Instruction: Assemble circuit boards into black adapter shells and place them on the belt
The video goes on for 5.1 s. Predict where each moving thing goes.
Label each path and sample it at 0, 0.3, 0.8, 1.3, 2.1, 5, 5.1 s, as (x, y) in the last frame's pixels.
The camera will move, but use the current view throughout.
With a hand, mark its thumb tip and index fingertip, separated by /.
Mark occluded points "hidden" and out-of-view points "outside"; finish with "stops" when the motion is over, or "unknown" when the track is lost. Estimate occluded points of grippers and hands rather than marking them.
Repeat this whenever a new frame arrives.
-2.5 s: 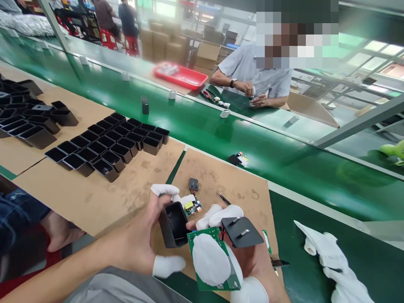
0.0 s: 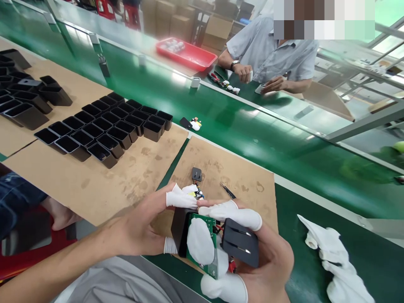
black adapter shell: (181, 231) (178, 227) (177, 224) (177, 221) (179, 220) hidden outside
green circuit board with plug cap: (203, 242) (197, 238) (192, 231) (187, 225) (184, 228) hidden hidden
left hand: (189, 248)/(199, 207) (189, 242)/(201, 207) (190, 242)/(198, 203) (190, 244)/(193, 201) (190, 237)/(195, 203) unknown
right hand: (187, 295)/(212, 216) (182, 280)/(212, 214) (178, 266)/(202, 209) (178, 248)/(196, 205) (174, 238)/(182, 202) unknown

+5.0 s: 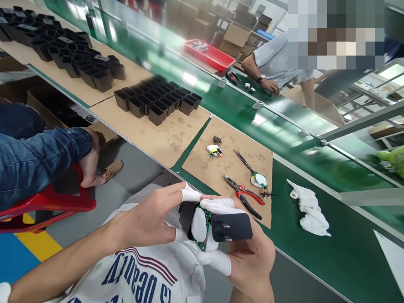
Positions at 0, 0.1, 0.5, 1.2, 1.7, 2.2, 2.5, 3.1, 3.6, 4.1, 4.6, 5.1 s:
black adapter shell: hidden (187, 216) (181, 214) (182, 205) (179, 202) (189, 181) (208, 173) (210, 164) (205, 165) (207, 164) (205, 164) (222, 168)
green circuit board with plug cap: (201, 226) (199, 222) (193, 217) (191, 204) (186, 202) (199, 178) (214, 170) (216, 163) (214, 165) (215, 165) (212, 162) (234, 168)
right hand: (191, 255)/(210, 207) (189, 252)/(209, 206) (186, 242)/(206, 201) (182, 226)/(198, 188) (176, 219)/(192, 180) (194, 181)/(205, 159) (219, 156)/(219, 153) (210, 178)/(216, 163) (213, 174)/(226, 157) (212, 171)/(221, 156) (214, 173)/(220, 157) (229, 176)/(236, 167)

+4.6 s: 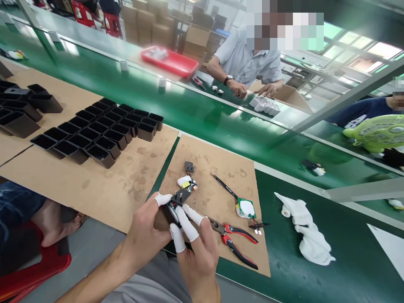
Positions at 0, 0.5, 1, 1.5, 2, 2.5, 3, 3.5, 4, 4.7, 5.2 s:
black adapter shell: (167, 215) (190, 217) (181, 234) (213, 201) (210, 184) (210, 189) (208, 186) (205, 183) (205, 182) (209, 185) (203, 200)
green circuit board with plug cap: (175, 211) (205, 213) hidden hidden hidden hidden hidden hidden hidden hidden hidden
black tweezers: (225, 187) (225, 187) (225, 187) (227, 187) (254, 202) (250, 209) (239, 209) (229, 203) (226, 203) (240, 184) (239, 188)
left hand: (168, 218)/(175, 206) (184, 230)/(179, 204) (176, 246)/(178, 214) (223, 217)/(209, 189) (220, 194)/(207, 179) (217, 201)/(208, 185) (214, 198)/(204, 181) (208, 190)/(201, 175) (206, 188)/(201, 174) (218, 193)/(204, 175) (196, 204)/(204, 196)
right hand: (181, 224)/(180, 208) (200, 227)/(206, 212) (197, 236)/(199, 224) (228, 184)/(229, 186) (241, 191)/(237, 186) (240, 195)/(232, 195) (236, 195)/(235, 211) (221, 192)/(217, 202) (219, 193)/(222, 209) (238, 183)/(231, 174) (229, 194)/(223, 189)

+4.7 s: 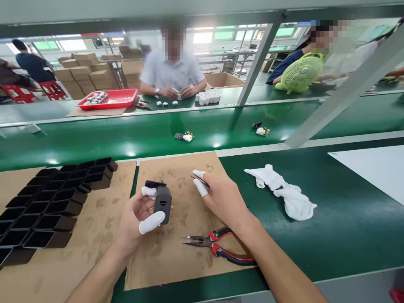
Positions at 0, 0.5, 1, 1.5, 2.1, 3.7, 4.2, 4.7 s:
black adapter shell: (162, 204) (170, 219) (169, 235) (168, 240) (169, 239) hidden hidden (165, 256)
green circuit board with plug cap: (263, 131) (263, 131) (263, 131) (263, 131) (263, 131) (263, 131) (263, 131) (181, 148)
left hand: (167, 210)/(158, 194) (166, 227)/(169, 215) (167, 251)/(165, 221) (172, 252)/(170, 222) (165, 261)/(170, 242) unknown
right hand: (196, 182)/(190, 176) (186, 201)/(182, 198) (172, 248)/(168, 233) (174, 236)/(168, 214) (175, 250)/(163, 240) unknown

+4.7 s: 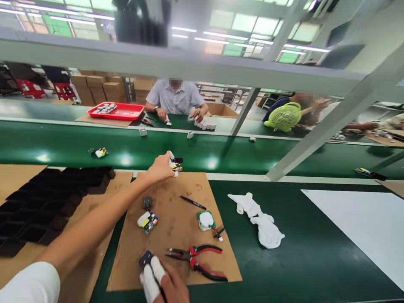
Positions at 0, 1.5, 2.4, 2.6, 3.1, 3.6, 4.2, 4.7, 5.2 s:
black adapter shell: (147, 262) (119, 263) (125, 263) (127, 260) (123, 259) (123, 255) (116, 253) (116, 254) (113, 250)
green circuit board with plug cap: (175, 167) (167, 174) stops
left hand: (177, 166)/(175, 160) (131, 260)/(144, 255) (135, 262)/(145, 251) (135, 262)/(146, 251) (137, 260)/(146, 254) (132, 259)/(144, 244) (131, 262)/(144, 244) (122, 250)/(131, 235) (119, 249)/(131, 237)
right hand: (154, 275)/(147, 258) (150, 264)/(145, 260) (147, 270)/(148, 253) (149, 267)/(148, 254) (155, 277)/(138, 261) (153, 268)/(140, 254) (155, 269)/(136, 254) (150, 263)/(137, 256) (150, 259)/(136, 248)

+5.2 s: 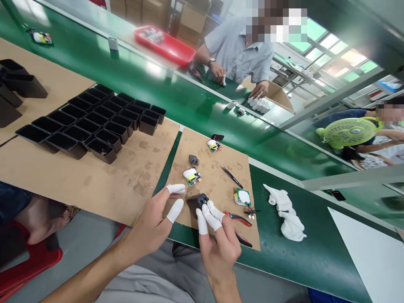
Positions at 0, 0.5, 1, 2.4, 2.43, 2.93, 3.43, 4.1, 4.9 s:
black adapter shell: (198, 205) (197, 208) (198, 216) (259, 137) (259, 136) (256, 132) stops
green circuit board with plug cap: (213, 145) (213, 145) (213, 145) (213, 145) (213, 145) (224, 143) (251, 174) (248, 190) (237, 181)
black adapter shell: hidden hidden hidden hidden hidden (151, 108) (221, 176) (223, 184) (213, 173)
left hand: (181, 199)/(185, 192) (182, 201)/(184, 191) (180, 199)/(182, 191) (181, 208)/(184, 194) (181, 204)/(184, 191) (168, 130)/(169, 132) (222, 186)/(227, 167) (219, 193)/(225, 171) (225, 180)/(213, 165)
right hand: (203, 217)/(200, 206) (198, 216)/(197, 213) (196, 220)/(195, 211) (255, 132)/(260, 131) (249, 135)/(254, 135) (222, 141)/(228, 147) (261, 181)/(257, 161) (266, 197)/(258, 172) (242, 190)/(245, 168)

